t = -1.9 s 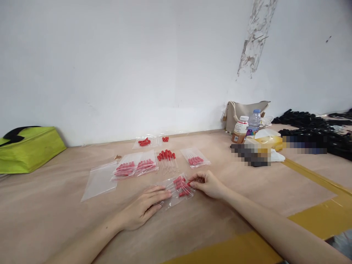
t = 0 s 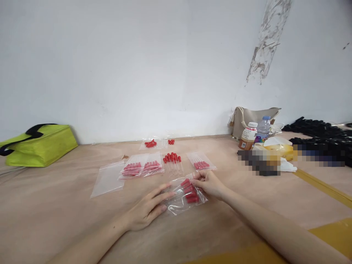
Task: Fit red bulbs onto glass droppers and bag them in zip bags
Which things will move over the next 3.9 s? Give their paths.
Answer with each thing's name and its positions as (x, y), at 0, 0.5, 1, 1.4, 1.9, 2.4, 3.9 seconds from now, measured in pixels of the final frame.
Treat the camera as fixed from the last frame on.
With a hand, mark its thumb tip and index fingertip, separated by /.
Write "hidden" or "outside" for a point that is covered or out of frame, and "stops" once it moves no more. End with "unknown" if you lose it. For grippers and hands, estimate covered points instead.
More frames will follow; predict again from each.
zip bag of red droppers: (184, 194) (202, 156) (203, 162) stops
clear zip bag: (108, 178) (108, 178) (108, 178) (110, 179) (106, 180) (88, 167) (178, 195)
red-bulb glass droppers: hidden hidden hidden hidden (180, 163) (206, 175) (204, 180)
left hand: (164, 206)/(175, 194) (162, 207)/(173, 194) (164, 207)/(171, 202) (111, 167)/(101, 171) (105, 177)/(94, 174) (89, 156)/(87, 157) (169, 223)/(179, 200)
right hand: (190, 182)/(195, 183) (214, 149)/(219, 154) (215, 165)/(223, 167) (191, 170)/(190, 170) (178, 161)/(177, 161) (204, 171)/(207, 159) (207, 173)/(211, 173)

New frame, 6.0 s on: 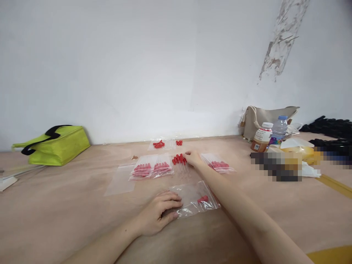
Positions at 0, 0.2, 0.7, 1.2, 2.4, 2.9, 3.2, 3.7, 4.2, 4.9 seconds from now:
red-bulb glass droppers: (185, 164) (185, 164) (224, 172) (222, 177) (203, 201) hidden hidden hidden hidden hidden
red-bulb glass droppers: hidden hidden hidden hidden (188, 164) (188, 164) (199, 168) (223, 176) (213, 182) (208, 185)
left hand: (178, 214)/(187, 206) (177, 215)/(187, 206) (178, 213)/(186, 205) (177, 213)/(186, 205) (176, 211)/(186, 200) (177, 213)/(187, 204) (176, 214)/(186, 204) (176, 213)/(185, 203) (177, 213)/(183, 193) (177, 212)/(183, 191)
right hand: (183, 156)/(183, 157) (185, 155)/(184, 155) (231, 158)/(230, 156) (229, 166)/(229, 166) (208, 193)/(210, 201) (192, 164)/(192, 161) unknown

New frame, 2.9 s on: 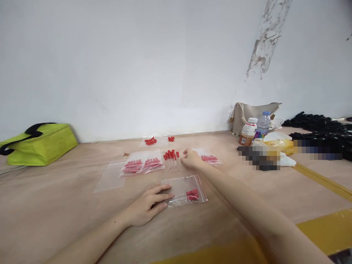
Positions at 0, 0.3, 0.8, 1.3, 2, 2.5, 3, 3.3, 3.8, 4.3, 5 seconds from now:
red-bulb glass droppers: (178, 159) (188, 162) (209, 169) (200, 175) (195, 178) (188, 187) hidden hidden hidden hidden hidden
red-bulb glass droppers: hidden hidden hidden hidden hidden hidden hidden hidden (177, 156) (212, 169) (209, 170)
left hand: (166, 205)/(176, 196) (165, 206)/(175, 197) (165, 206)/(174, 196) (166, 205)/(172, 186) (166, 204)/(172, 185) unknown

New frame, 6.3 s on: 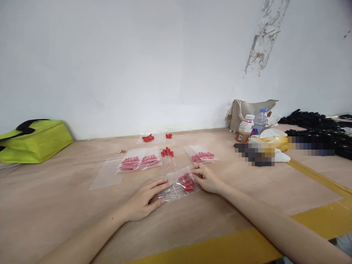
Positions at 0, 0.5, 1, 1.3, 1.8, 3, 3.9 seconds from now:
red-bulb glass droppers: hidden hidden (178, 151) (206, 156) (203, 165) (182, 176) hidden
right hand: (192, 175)/(188, 177) (181, 158)/(180, 157) (178, 145)/(176, 138) (205, 152)/(207, 143) (202, 162)/(206, 154) (192, 176)/(190, 178) (185, 171)/(187, 172)

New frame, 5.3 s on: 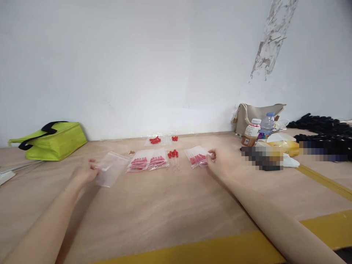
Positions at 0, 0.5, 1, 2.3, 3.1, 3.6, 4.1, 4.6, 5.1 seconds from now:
clear zip bag: (111, 169) (172, 194) (175, 186) (177, 188) (176, 184) (179, 183) (179, 184) (181, 186) (182, 185)
red-bulb glass droppers: hidden hidden hidden hidden hidden hidden (176, 158) (204, 159) (200, 172)
left hand: (106, 168)/(100, 164) (164, 182)/(167, 173) (170, 197)/(176, 183) (167, 198)/(176, 186) (164, 193)/(172, 182) (164, 190)/(170, 184) (164, 191)/(171, 184) (165, 195)/(173, 184) (165, 197)/(172, 181)
right hand: (209, 155)/(210, 152) (189, 172)/(190, 175) (190, 184)/(187, 181) (192, 205)/(183, 190) (194, 205)/(180, 186) (188, 162)/(188, 161) (178, 159)/(177, 158) (201, 157)/(204, 147) (204, 164)/(204, 164)

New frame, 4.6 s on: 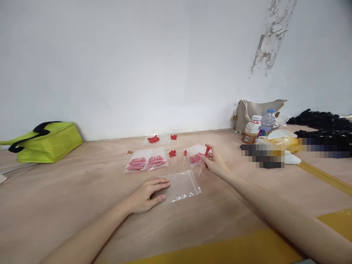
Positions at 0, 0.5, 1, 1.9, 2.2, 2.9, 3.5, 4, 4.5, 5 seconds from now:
red-bulb glass droppers: (205, 158) (200, 171) (188, 184) (187, 189) (187, 189) (187, 189) (187, 189) hidden hidden hidden
red-bulb glass droppers: (185, 157) (185, 157) (185, 157) (183, 161) (188, 163) (205, 170) (189, 185) hidden hidden hidden
right hand: (201, 156)/(204, 145) (204, 164)/(205, 163) (195, 184)/(193, 182) (183, 155)/(182, 151) unknown

